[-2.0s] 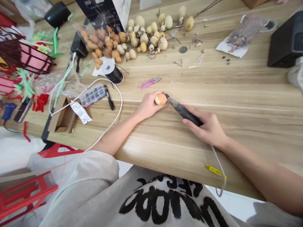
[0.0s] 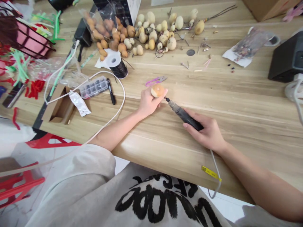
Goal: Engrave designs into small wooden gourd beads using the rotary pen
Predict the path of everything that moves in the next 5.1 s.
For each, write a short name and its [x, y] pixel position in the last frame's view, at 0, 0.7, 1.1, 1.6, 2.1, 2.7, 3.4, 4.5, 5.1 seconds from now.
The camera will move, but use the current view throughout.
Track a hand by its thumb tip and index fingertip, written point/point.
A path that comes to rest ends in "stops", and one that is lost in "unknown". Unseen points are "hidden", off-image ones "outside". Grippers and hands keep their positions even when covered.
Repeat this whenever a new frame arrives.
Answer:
small tan and cream gourd: [158, 91] [159, 92] [158, 92] [160, 93] [160, 93] [159, 100] [157, 98] [155, 92] [158, 94]
black corded rotary pen: [184, 115] [184, 114] [185, 113] [185, 114] [185, 114] [194, 105] [193, 105] [193, 105] [191, 106]
left hand: [169, 90]/[161, 100] [170, 91]/[160, 102] [170, 92]/[159, 102] [173, 95]/[163, 104] [170, 93]/[162, 101] [166, 114]/[160, 112] [165, 113]/[158, 111] [163, 105]/[154, 110] [164, 108]/[154, 110]
right hand: [185, 124]/[180, 109] [185, 124]/[180, 109] [188, 122]/[182, 108] [187, 122]/[182, 109] [188, 120]/[183, 109] [198, 110]/[192, 103] [198, 110]/[193, 103] [197, 111]/[192, 102] [195, 113]/[191, 104]

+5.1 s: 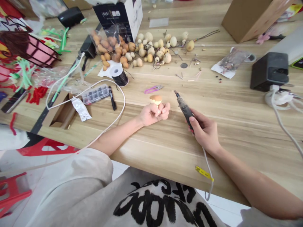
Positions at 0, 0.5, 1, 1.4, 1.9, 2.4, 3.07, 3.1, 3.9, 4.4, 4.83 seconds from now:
small tan and cream gourd: [156, 100] [155, 99] [154, 98] [154, 100] [160, 101] [163, 100] [164, 102] [164, 102] [170, 102] stops
left hand: [162, 112]/[152, 114] [160, 112]/[151, 115] [160, 111]/[152, 114] [161, 112]/[153, 116] [169, 111]/[167, 113] [166, 96]/[164, 106] [167, 105]/[154, 114] [167, 105]/[153, 113] [170, 105]/[168, 105] [171, 111]/[172, 107] [172, 113]/[172, 109]

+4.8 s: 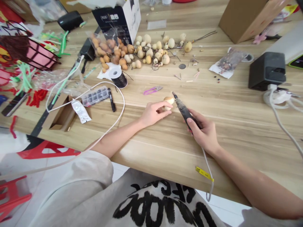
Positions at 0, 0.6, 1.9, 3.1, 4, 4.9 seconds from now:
left hand: [171, 114]/[171, 110] [170, 111]/[171, 108] [168, 110]/[168, 106] [169, 106]/[171, 109] [169, 111]/[170, 110] [169, 114]/[170, 112]

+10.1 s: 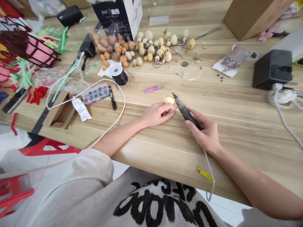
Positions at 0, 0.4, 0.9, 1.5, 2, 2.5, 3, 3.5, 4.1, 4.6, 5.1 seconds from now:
small tan and cream gourd: [169, 101] [169, 101] [166, 97] [169, 99] [169, 100] [169, 100] [169, 100] [169, 100] [159, 92] [169, 101] [171, 106]
left hand: [173, 115]/[171, 115] [173, 115]/[171, 114] [172, 114]/[173, 105] [174, 114]/[174, 112] [174, 115]/[174, 113] [174, 115]/[173, 113] [174, 115]/[173, 113] [174, 115]/[171, 115] [170, 103]/[163, 105] [174, 113]/[164, 115] [174, 113]/[160, 116]

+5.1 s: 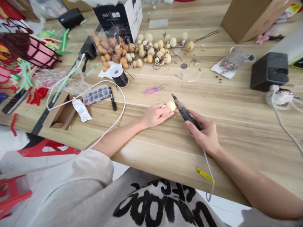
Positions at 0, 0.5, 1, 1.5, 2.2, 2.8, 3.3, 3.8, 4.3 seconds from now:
small tan and cream gourd: [170, 107] [171, 104] [171, 105] [172, 106] [167, 101] [165, 100] stops
black corded rotary pen: [184, 113] [191, 108] [187, 110] [185, 112] [184, 113] stops
left hand: [174, 113]/[160, 116] [172, 115]/[163, 118] [167, 113]/[163, 119] [176, 116]/[163, 119] [173, 111]/[165, 115] stops
right hand: [186, 122]/[185, 112] [190, 117]/[190, 106] [187, 119]/[186, 108] [185, 120]/[185, 110] [184, 123]/[184, 111] stops

